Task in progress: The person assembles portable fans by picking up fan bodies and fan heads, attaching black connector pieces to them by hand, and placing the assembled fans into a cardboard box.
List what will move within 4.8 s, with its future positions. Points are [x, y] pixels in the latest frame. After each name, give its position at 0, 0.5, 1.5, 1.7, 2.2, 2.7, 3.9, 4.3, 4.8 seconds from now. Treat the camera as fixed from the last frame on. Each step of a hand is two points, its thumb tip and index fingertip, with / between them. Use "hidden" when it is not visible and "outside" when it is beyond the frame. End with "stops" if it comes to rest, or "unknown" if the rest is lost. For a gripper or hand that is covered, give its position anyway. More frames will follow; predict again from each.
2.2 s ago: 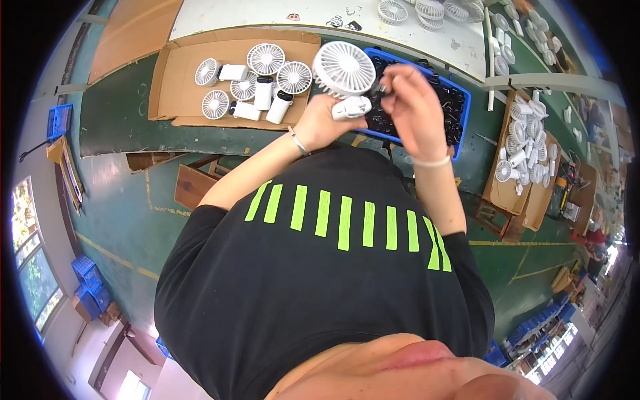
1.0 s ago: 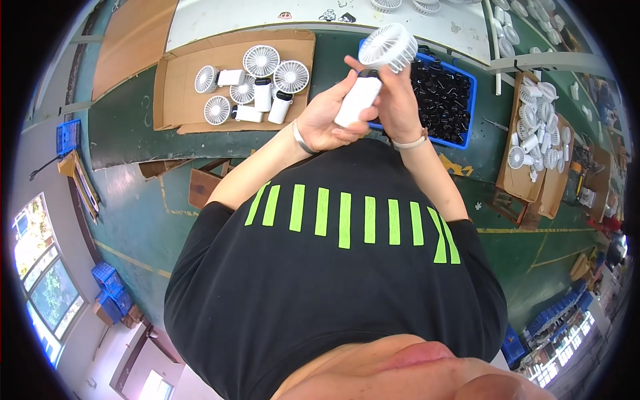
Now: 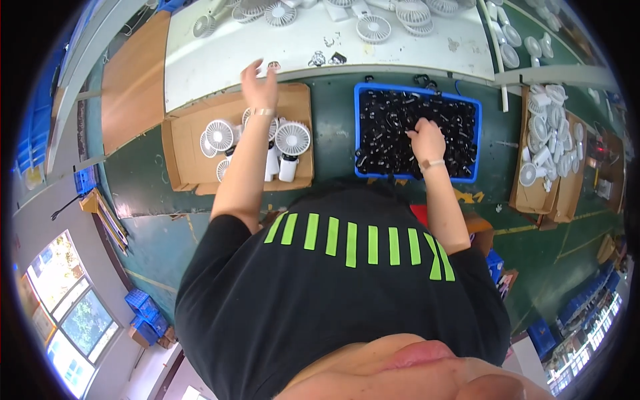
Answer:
white handheld fan: hidden [275, 17] [304, 175] [298, 178] [357, 177] [339, 153] [335, 145] [222, 133] [227, 121]
black connector piece: hidden hidden [422, 135] [411, 136] [339, 119] [358, 172] hidden [231, 137] [231, 131]
left hand: [269, 72]/[254, 63] [281, 16]/[260, 31] [307, 212]/[320, 197] [283, 200]/[311, 217] [360, 251]/[372, 231] [357, 215]/[349, 206] [321, 178]/[322, 178] [234, 138]/[220, 144] [299, 29]/[280, 26]
right hand: [411, 132]/[419, 126] [416, 131]/[422, 132] [420, 163]/[420, 146] [409, 173]/[406, 155] [350, 168]/[342, 151] [363, 209]/[360, 204] [363, 159]/[360, 148] [398, 135]/[395, 127] [384, 131]/[385, 123]

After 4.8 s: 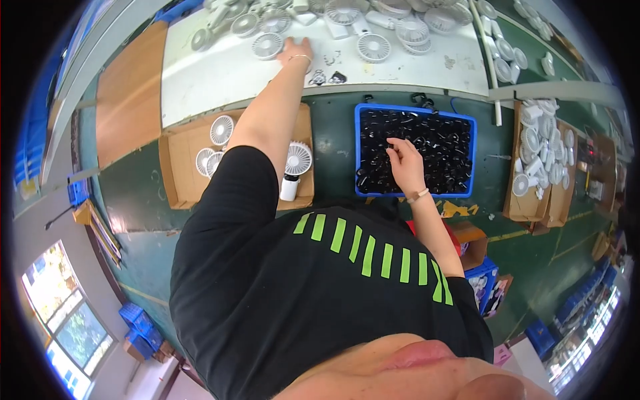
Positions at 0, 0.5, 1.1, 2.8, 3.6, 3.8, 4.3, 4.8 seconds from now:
white handheld fan: [277, 46] [329, 152] [353, 168] [278, 139] [269, 189] stops
white handheld fan: [369, 40] [369, 40] [369, 40] [369, 40] [362, 49] [328, 101] [345, 188] [360, 160]
black connector piece: hidden [422, 128] [385, 131] [274, 148] [270, 170] [270, 176] [268, 188] [268, 188]
black connector piece: hidden hidden hidden hidden hidden hidden [398, 141] [416, 173]
left hand: [302, 44]/[283, 40] [346, 184]/[349, 167] [366, 233]/[375, 202] [291, 160]/[271, 155] [378, 53]/[356, 52] [340, 103]/[324, 85] [328, 193]/[346, 214] [370, 216]/[374, 199]
right hand: [387, 151]/[388, 143] [424, 140]/[426, 125] [397, 168]/[399, 150] [401, 164]/[408, 150] [408, 126]/[410, 117] [395, 145]/[397, 134] [399, 149]/[402, 146] [417, 176]/[414, 171]

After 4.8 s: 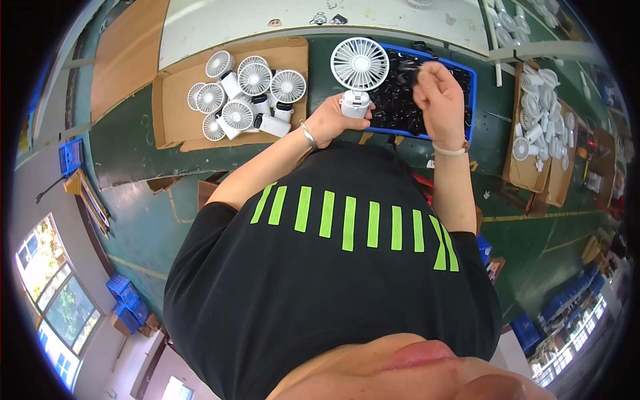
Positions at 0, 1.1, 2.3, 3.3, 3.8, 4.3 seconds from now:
white handheld fan: [358, 77] [372, 93] hidden [281, 55] stops
white handheld fan: hidden hidden outside [343, 55] [378, 79] [384, 94]
black connector piece: [417, 76] [369, 95] hidden [277, 57] stops
black connector piece: hidden hidden hidden [414, 73] [426, 89] [398, 57]
left hand: [367, 126]/[372, 108] [359, 76]/[383, 103] outside [342, 73]/[354, 68] [367, 54]/[382, 90] [398, 149]/[406, 132]
right hand: [419, 74]/[415, 69] [380, 86]/[368, 84] [410, 76]/[420, 70] [417, 68]/[412, 60] [446, 90]/[442, 82] [414, 76]/[409, 57]

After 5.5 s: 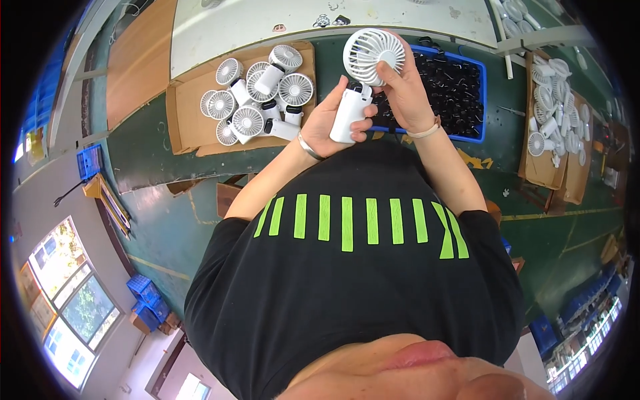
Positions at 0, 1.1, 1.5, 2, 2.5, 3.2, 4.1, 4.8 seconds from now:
white handheld fan: [365, 79] [240, 69] stops
white handheld fan: outside outside outside [348, 87] [355, 109] [358, 109] [364, 96] [224, 76]
black connector piece: [357, 88] [236, 79] [236, 79] [236, 79] [236, 79] [236, 79] [236, 79] hidden
black connector piece: hidden hidden [440, 63] [391, 60] [410, 77] [361, 69] [360, 106] [228, 87]
left hand: [338, 75]/[377, 96] outside outside [354, 115]/[349, 101] [340, 129]/[354, 118] [378, 156]/[382, 144] [342, 89]/[377, 127] [245, 79]/[234, 84]
right hand: [378, 64]/[382, 36] [415, 78]/[416, 69] [439, 58]/[438, 56] [394, 64]/[389, 54] [410, 85]/[410, 68] [370, 85]/[367, 62] [367, 98]/[364, 79] [404, 81]/[412, 67]

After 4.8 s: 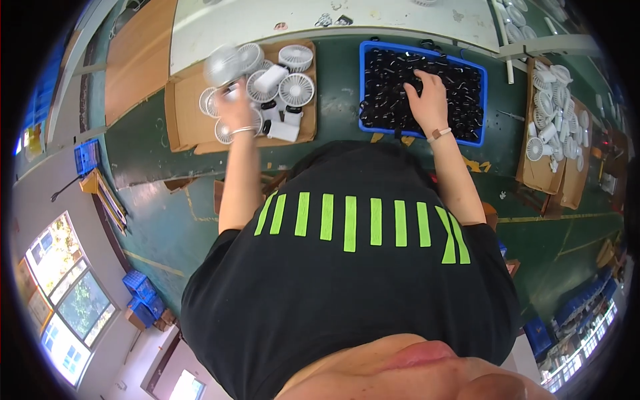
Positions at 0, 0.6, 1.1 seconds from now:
white handheld fan: [226, 76] [213, 82] hidden
left hand: [248, 80]/[236, 85] outside outside
right hand: [407, 87]/[415, 72] [432, 73]/[434, 67] [444, 65]/[446, 65]

